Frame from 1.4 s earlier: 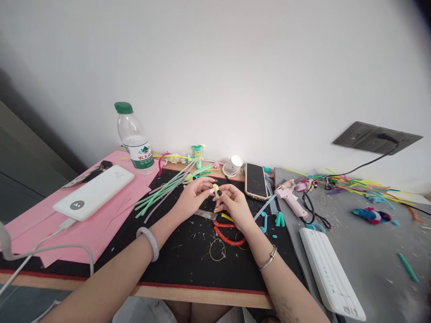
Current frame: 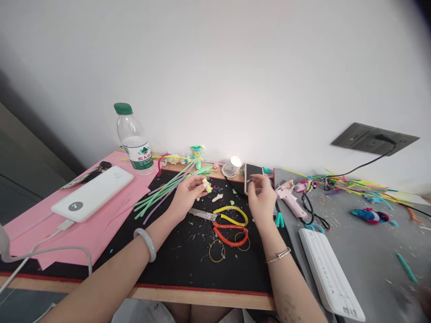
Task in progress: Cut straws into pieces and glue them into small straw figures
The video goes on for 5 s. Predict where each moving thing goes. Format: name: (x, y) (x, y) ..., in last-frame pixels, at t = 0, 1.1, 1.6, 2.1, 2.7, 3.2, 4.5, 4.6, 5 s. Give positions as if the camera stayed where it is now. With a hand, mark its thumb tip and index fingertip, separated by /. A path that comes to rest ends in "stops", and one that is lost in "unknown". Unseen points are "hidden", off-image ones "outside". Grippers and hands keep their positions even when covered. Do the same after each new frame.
small pale yellow straw figure: (207, 186) (207, 187) (208, 187) (208, 188) (208, 188) (206, 186) (196, 179) (198, 179) (205, 187)
pink hot glue gun: (288, 196) (287, 179) (240, 192) (238, 192) (237, 193) (234, 195) (274, 191) (275, 196) (275, 196)
left hand: (208, 184)/(207, 181) (209, 185)/(207, 181) (208, 185)/(209, 181) (209, 186)/(210, 181) (210, 186)/(210, 181) (208, 185)/(208, 180) (198, 178)/(196, 173) (199, 179)/(198, 174) (207, 185)/(208, 182)
right hand: (253, 184)/(252, 177) (276, 181)/(277, 177) (233, 199)/(234, 200) (232, 197)/(232, 199) (231, 198)/(236, 203) (230, 201)/(236, 207) (282, 194)/(286, 187) (277, 188)/(277, 180) (221, 198)/(214, 197)

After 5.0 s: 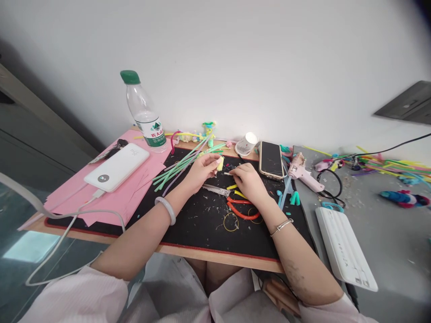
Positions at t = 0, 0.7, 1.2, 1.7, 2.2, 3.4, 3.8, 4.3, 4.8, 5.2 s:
small pale yellow straw figure: (220, 163) (228, 169) stops
short pale pink straw piece: (228, 173) (231, 165) (226, 166) (224, 165) hidden hidden hidden hidden hidden hidden
left hand: (222, 161)/(222, 159) (228, 169)/(225, 164) (228, 167)/(227, 162) (227, 166)/(225, 164) (228, 170)/(230, 167) (228, 170)/(229, 171) (229, 170)/(230, 167) (229, 171)/(228, 171) (228, 173)/(228, 175) (230, 172)/(230, 166)
right hand: (236, 175)/(228, 174) (241, 170)/(233, 167) (240, 172)/(229, 170) (235, 176)/(231, 164) (237, 174)/(232, 166) (238, 174)/(231, 170) (237, 173)/(233, 168) (237, 173)/(232, 171) (235, 173)/(234, 171) (236, 173)/(236, 168)

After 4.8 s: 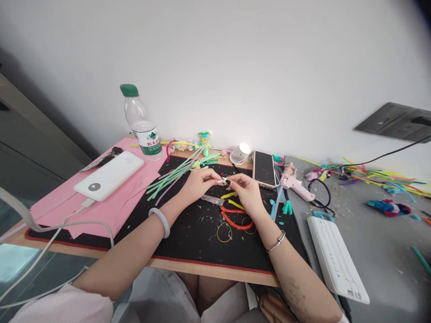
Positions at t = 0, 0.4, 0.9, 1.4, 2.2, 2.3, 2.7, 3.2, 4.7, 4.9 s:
small pale yellow straw figure: (224, 181) (223, 179) (223, 180) (220, 174) stops
pink hot glue gun: (292, 180) (292, 180) (292, 180) (292, 180) (292, 179) (292, 178) (294, 161) (244, 178) (250, 175) (253, 173)
left hand: (221, 182)/(221, 184) (224, 182)/(224, 176) (223, 182)/(223, 178) (220, 176)/(218, 172) (218, 176)/(216, 172) (218, 176)/(216, 173) (217, 176)/(216, 171) (216, 177)/(215, 169) (214, 175)/(213, 167) (213, 174)/(213, 166)
right hand: (229, 182)/(228, 180) (230, 182)/(229, 177) (229, 183)/(230, 180) (244, 177)/(241, 170) (292, 188)/(299, 181) (291, 186)/(300, 180) (283, 169)/(283, 172) (241, 186)/(242, 189) (244, 183)/(243, 182) (247, 182)/(246, 183)

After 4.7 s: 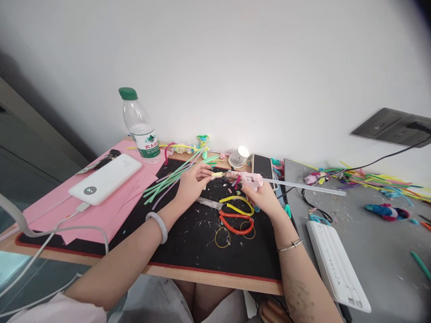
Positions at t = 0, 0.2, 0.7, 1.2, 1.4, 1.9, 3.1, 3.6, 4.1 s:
small pale yellow straw figure: (217, 175) (217, 175) (214, 177) (216, 174) (217, 174) (214, 171) (207, 165) (209, 166) (216, 177)
pink hot glue gun: (248, 179) (251, 177) (242, 181) (247, 178) (250, 178) (261, 172) (291, 185) stops
short pale pink straw piece: (204, 188) (204, 188) (204, 188) (204, 188) (204, 188) (204, 188) (204, 188) (207, 186) (226, 175)
left hand: (212, 178)/(211, 171) (211, 178)/(211, 170) (212, 179)/(212, 171) (211, 178)/(211, 170) (211, 178)/(211, 170) (210, 174)/(207, 166) (204, 168)/(200, 161) (205, 170)/(201, 162) (211, 180)/(212, 171)
right hand: (243, 187)/(241, 185) (245, 185)/(244, 186) (238, 190)/(243, 197) (243, 186)/(242, 186) (243, 186)/(241, 185) (255, 178)/(255, 179) (221, 187)/(215, 181) (211, 188)/(207, 189) (234, 180)/(227, 174)

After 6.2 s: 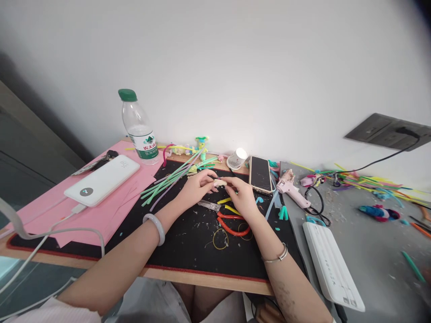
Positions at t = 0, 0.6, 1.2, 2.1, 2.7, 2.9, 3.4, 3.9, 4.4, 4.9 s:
small pale yellow straw figure: (220, 182) (219, 183) (220, 185) (221, 184) (219, 184) (219, 184) (220, 182) (214, 174) (216, 178) (215, 178)
pink hot glue gun: (288, 187) (288, 187) (288, 187) (288, 187) (288, 187) (288, 187) (288, 187) (288, 187) (289, 181) (273, 169)
left hand: (218, 184)/(217, 179) (218, 183)/(218, 182) (219, 188)/(220, 183) (219, 186)/(219, 182) (219, 186)/(220, 186) (219, 186)/(220, 186) (219, 185)/(219, 181) (213, 177)/(211, 174) (215, 180)/(212, 178) (213, 181)/(212, 179)
right hand: (227, 186)/(220, 179) (226, 186)/(222, 183) (226, 184)/(224, 183) (225, 187)/(224, 183) (225, 186)/(222, 184) (225, 186)/(222, 184) (226, 186)/(223, 179) (291, 174)/(292, 170) (287, 191)/(295, 185) (262, 177)/(258, 175)

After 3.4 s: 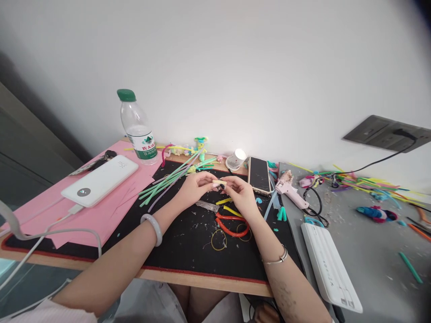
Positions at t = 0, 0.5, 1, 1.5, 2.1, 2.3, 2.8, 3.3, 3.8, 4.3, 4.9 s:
small pale yellow straw figure: (219, 183) (213, 175) (215, 179) (214, 179) (213, 179) (212, 179) (213, 180) (214, 178) (213, 177) (205, 167) (189, 156)
pink hot glue gun: (286, 188) (286, 188) (287, 182) (271, 170) (238, 183) (238, 183) (238, 183) (241, 181) (242, 181) (286, 176) (289, 188)
left hand: (217, 185)/(218, 182) (212, 177)/(210, 175) (213, 181)/(211, 178) (212, 182)/(210, 180) (211, 183)/(210, 180) (211, 183)/(211, 180) (212, 183)/(211, 181) (212, 182)/(210, 180) (211, 180)/(209, 179) (204, 171)/(201, 170) (188, 161)/(184, 160)
right hand: (224, 187)/(222, 180) (289, 175)/(291, 171) (285, 192)/(294, 186) (260, 178)/(257, 176) (234, 192)/(232, 187) (233, 191)/(232, 188) (234, 191)/(233, 186) (236, 189)/(234, 182) (238, 187)/(237, 181) (284, 183)/(291, 179) (274, 177)/(272, 168)

